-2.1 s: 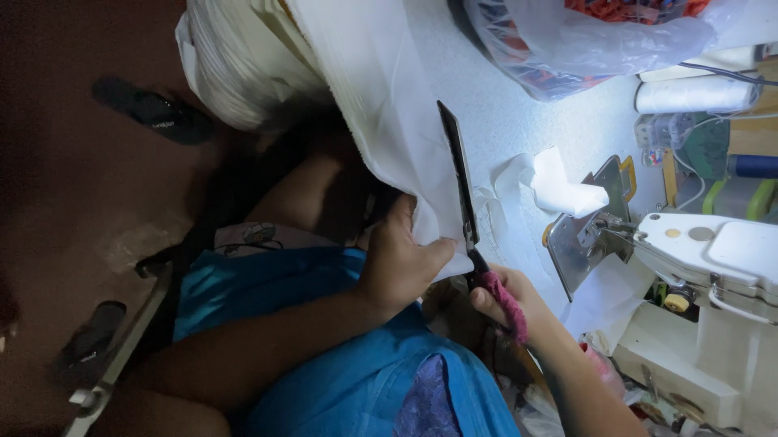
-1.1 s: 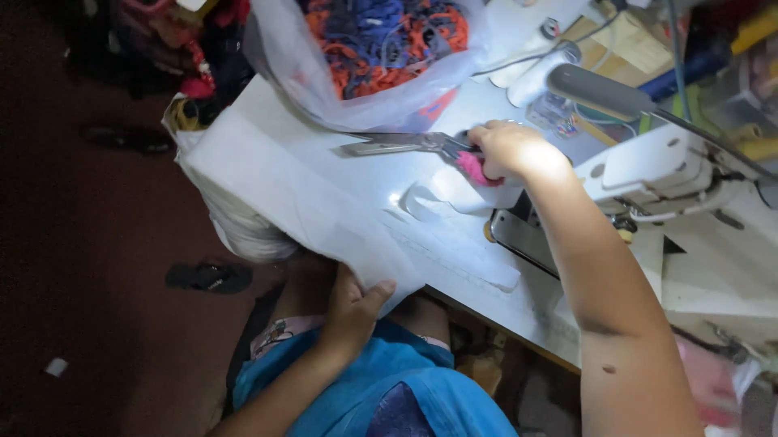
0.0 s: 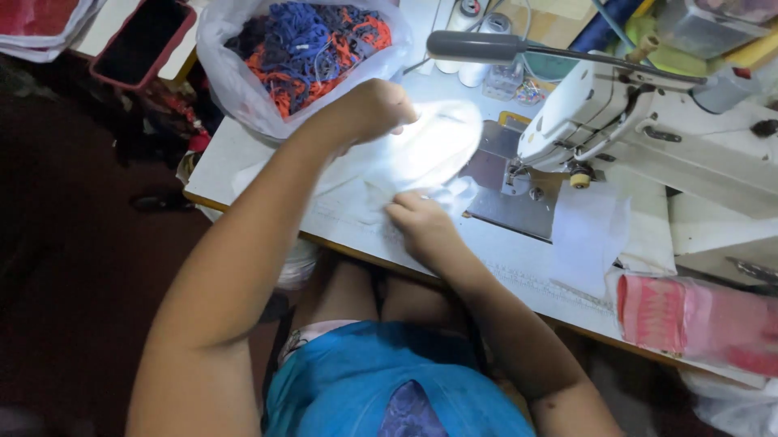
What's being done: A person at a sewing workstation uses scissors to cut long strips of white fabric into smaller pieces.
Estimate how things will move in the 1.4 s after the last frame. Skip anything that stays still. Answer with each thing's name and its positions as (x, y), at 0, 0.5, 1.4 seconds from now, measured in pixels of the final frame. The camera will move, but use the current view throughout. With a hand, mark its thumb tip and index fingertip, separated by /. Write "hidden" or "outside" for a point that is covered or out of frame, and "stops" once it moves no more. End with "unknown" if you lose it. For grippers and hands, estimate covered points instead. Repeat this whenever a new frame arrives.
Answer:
bunch of white fabric scraps: (407, 204) (533, 251) (306, 281)
left hand: (404, 120)/(398, 125) (313, 256)/(331, 255) (284, 277)/(315, 270)
right hand: (404, 218)/(387, 211) (559, 238)/(560, 227) (313, 290)/(304, 292)

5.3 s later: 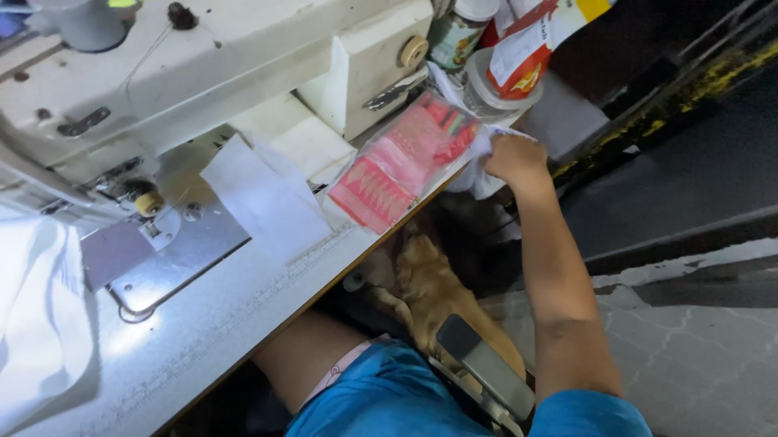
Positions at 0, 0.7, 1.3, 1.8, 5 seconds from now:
long white fabric strip: (36, 310) (36, 310) (36, 310) outside outside
short sheer white fabric piece: (265, 200) (265, 200) (234, 218) (259, 297) (269, 190)
left hand: (44, 401)/(66, 383) outside outside outside outside
right hand: (487, 156)/(494, 148) (391, 231)/(384, 194) (282, 286)/(244, 272) (267, 295)/(265, 273) (387, 261)/(392, 275)

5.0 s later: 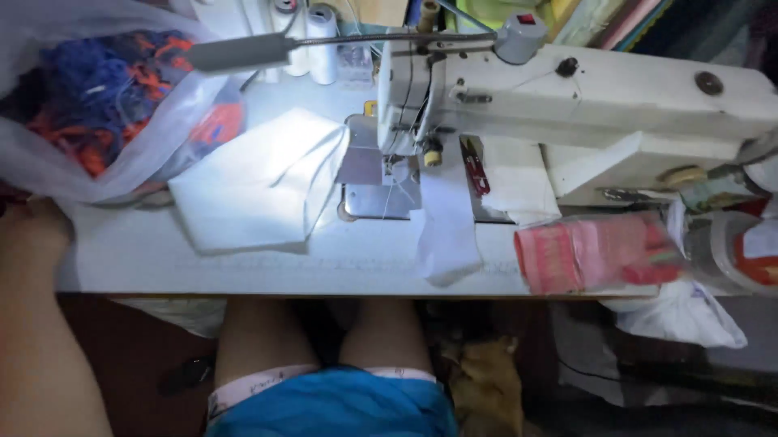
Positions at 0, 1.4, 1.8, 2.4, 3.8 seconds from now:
long white fabric strip: (255, 182) hidden (127, 309) (325, 261) (313, 280)
short sheer white fabric piece: (445, 221) (354, 292) (408, 271) (370, 271) (365, 281)
right hand: (494, 336)/(488, 349) (343, 252)/(340, 234) (421, 241)/(424, 227) (362, 238)/(368, 213) (329, 212)/(329, 213)

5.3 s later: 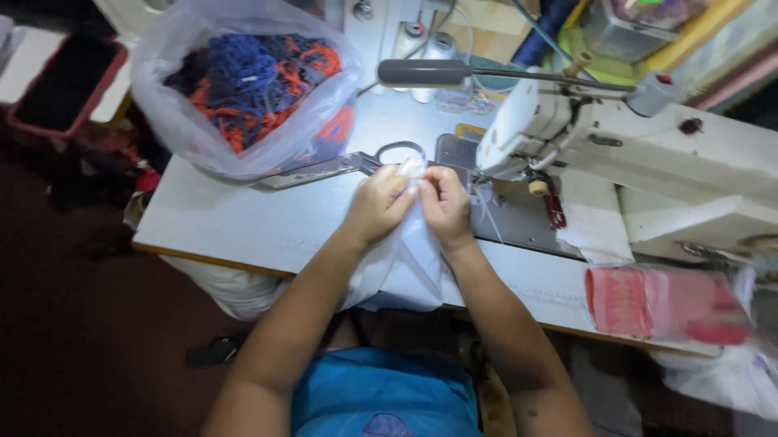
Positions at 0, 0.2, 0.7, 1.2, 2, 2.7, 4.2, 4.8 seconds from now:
long white fabric strip: (377, 255) (380, 242) (374, 232) (379, 227) (385, 241) (378, 240) (388, 271) (380, 276)
short sheer white fabric piece: (416, 265) (412, 261) (418, 258) (419, 263) (424, 274) (423, 254) (404, 291) (397, 267)
left hand: (417, 193)/(410, 185) (405, 176)/(409, 172) (399, 176)/(378, 134) (377, 159)/(368, 139) (399, 186)/(406, 179) (404, 176)/(390, 170) (387, 250)/(358, 222) (378, 261)/(359, 235)
right hand: (423, 178)/(424, 172) (427, 180)/(429, 161) (426, 197)/(430, 186) (425, 196)/(430, 194) (437, 218)/(435, 213) (428, 188)/(427, 174) (419, 238)/(421, 234) (408, 252)/(410, 213)

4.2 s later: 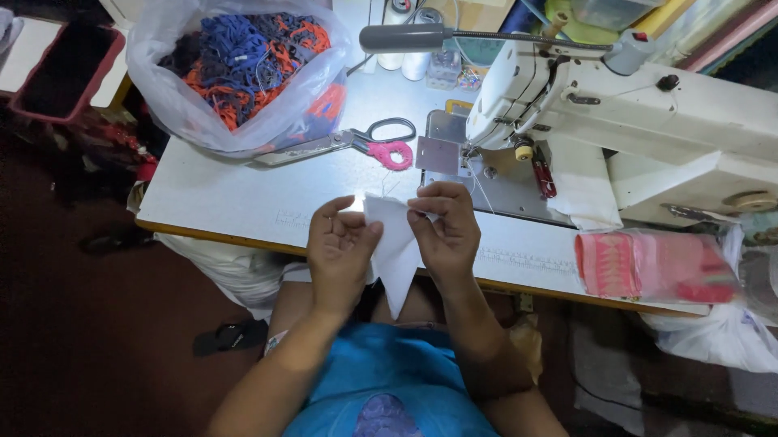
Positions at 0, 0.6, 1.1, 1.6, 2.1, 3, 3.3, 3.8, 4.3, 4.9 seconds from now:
large scissors with pink-wrapped handle: (344, 140) (344, 140) (344, 140) (344, 140) (344, 140) (344, 140) (344, 140) (344, 140) (379, 116) (358, 117)
long white fabric strip: (383, 243) (375, 246) (378, 244) (348, 180) (358, 179) (358, 200) (390, 222) (409, 196) (427, 183) (422, 185)
short sheer white fabric piece: (399, 261) (391, 237) (403, 244) (362, 234) (348, 232) (366, 229) (412, 230) (425, 205) (441, 192) (447, 190)
left hand: (381, 224)/(353, 199) (372, 233)/(353, 207) (374, 220)/(370, 186) (358, 162)/(355, 150) (367, 165)/(367, 149) (395, 165)/(395, 149) (385, 248)/(389, 227) (376, 189)/(381, 179) (415, 160)/(434, 140) (443, 165)/(442, 166)
right hand: (411, 209)/(412, 205) (401, 223)/(401, 185) (429, 229)/(408, 240) (413, 154)/(417, 154) (410, 159)/(414, 127) (417, 155)/(408, 150) (452, 177)/(432, 173) (462, 206)/(450, 200) (466, 193)/(458, 185) (475, 177)/(482, 165)

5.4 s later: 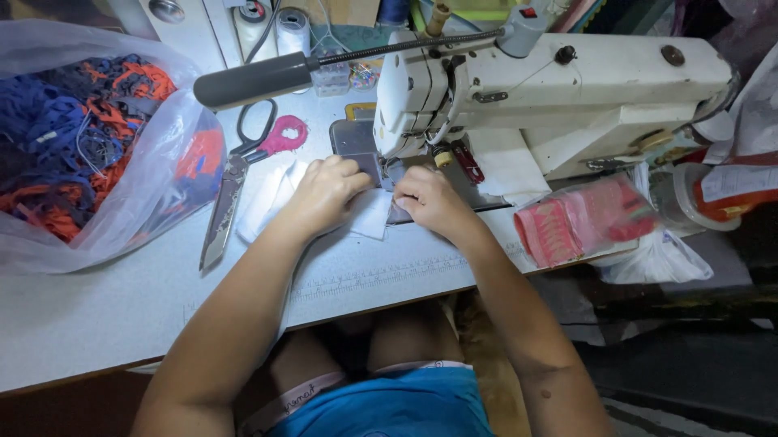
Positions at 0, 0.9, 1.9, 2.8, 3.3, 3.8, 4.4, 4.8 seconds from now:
long white fabric strip: (346, 211) (350, 219) (356, 216) (358, 210) (361, 212) stops
left hand: (363, 191)/(368, 188) (364, 198)/(375, 198) (367, 191)/(383, 182) (362, 186)/(371, 176) (364, 190)/(374, 189) stops
right hand: (397, 199)/(396, 200) (395, 187)/(394, 178) (415, 193)/(402, 180) (390, 192)/(386, 182) (401, 190)/(397, 181) (408, 185)/(392, 183) (407, 195)/(395, 193) (425, 197)/(412, 198)

